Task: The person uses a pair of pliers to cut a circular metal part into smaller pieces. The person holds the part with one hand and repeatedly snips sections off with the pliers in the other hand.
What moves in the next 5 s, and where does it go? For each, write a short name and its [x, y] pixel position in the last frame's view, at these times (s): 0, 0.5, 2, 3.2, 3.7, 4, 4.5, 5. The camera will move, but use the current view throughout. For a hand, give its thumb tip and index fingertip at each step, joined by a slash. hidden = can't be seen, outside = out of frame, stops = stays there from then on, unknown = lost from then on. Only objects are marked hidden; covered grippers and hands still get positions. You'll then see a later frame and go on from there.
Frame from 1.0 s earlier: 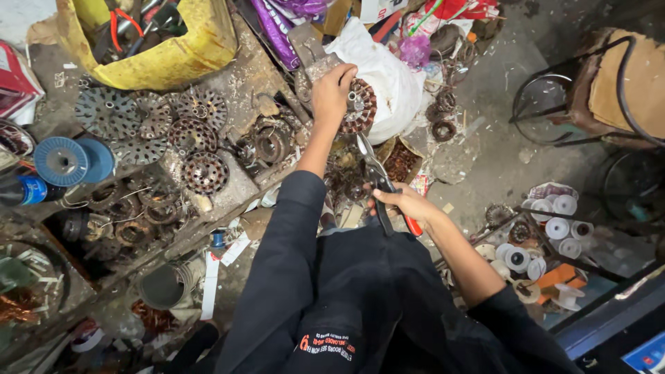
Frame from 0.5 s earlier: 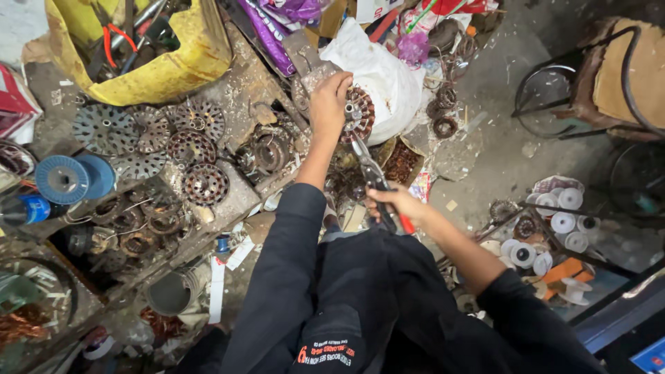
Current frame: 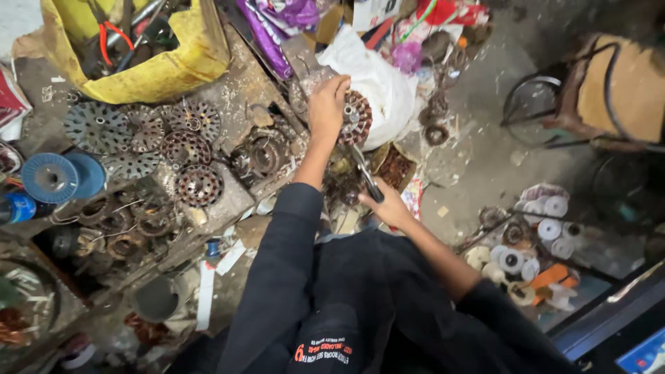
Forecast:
red and black handled cutting pliers: [369, 181] [381, 177] [381, 172] [413, 203] [384, 184] [385, 177] [374, 180] [390, 175]
right hand: [359, 195]/[366, 187] [373, 192]/[378, 193] [373, 184]/[383, 188] [402, 206]/[399, 196] [379, 198]/[368, 192] [383, 187]/[372, 190] [361, 184]/[367, 179] [381, 191]/[384, 178]

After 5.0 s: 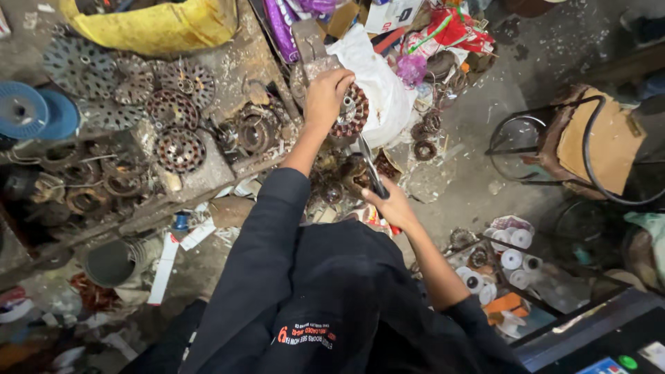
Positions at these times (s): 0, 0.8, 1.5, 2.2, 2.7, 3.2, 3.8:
red and black handled cutting pliers: [375, 180] [402, 170] [406, 167] [388, 171] [387, 184] [385, 200] [356, 178]
left hand: [352, 77]/[350, 74] [360, 80]/[359, 78] [362, 84]/[362, 81] [358, 86]/[357, 83] [362, 74]/[360, 72] [342, 70]/[340, 65] [349, 73]/[347, 69]
right hand: [363, 193]/[369, 182] [388, 176]/[395, 190] [403, 177]/[406, 187] [377, 182]/[386, 187] [372, 191]/[379, 187] [374, 208]/[368, 202] [350, 185]/[340, 183]

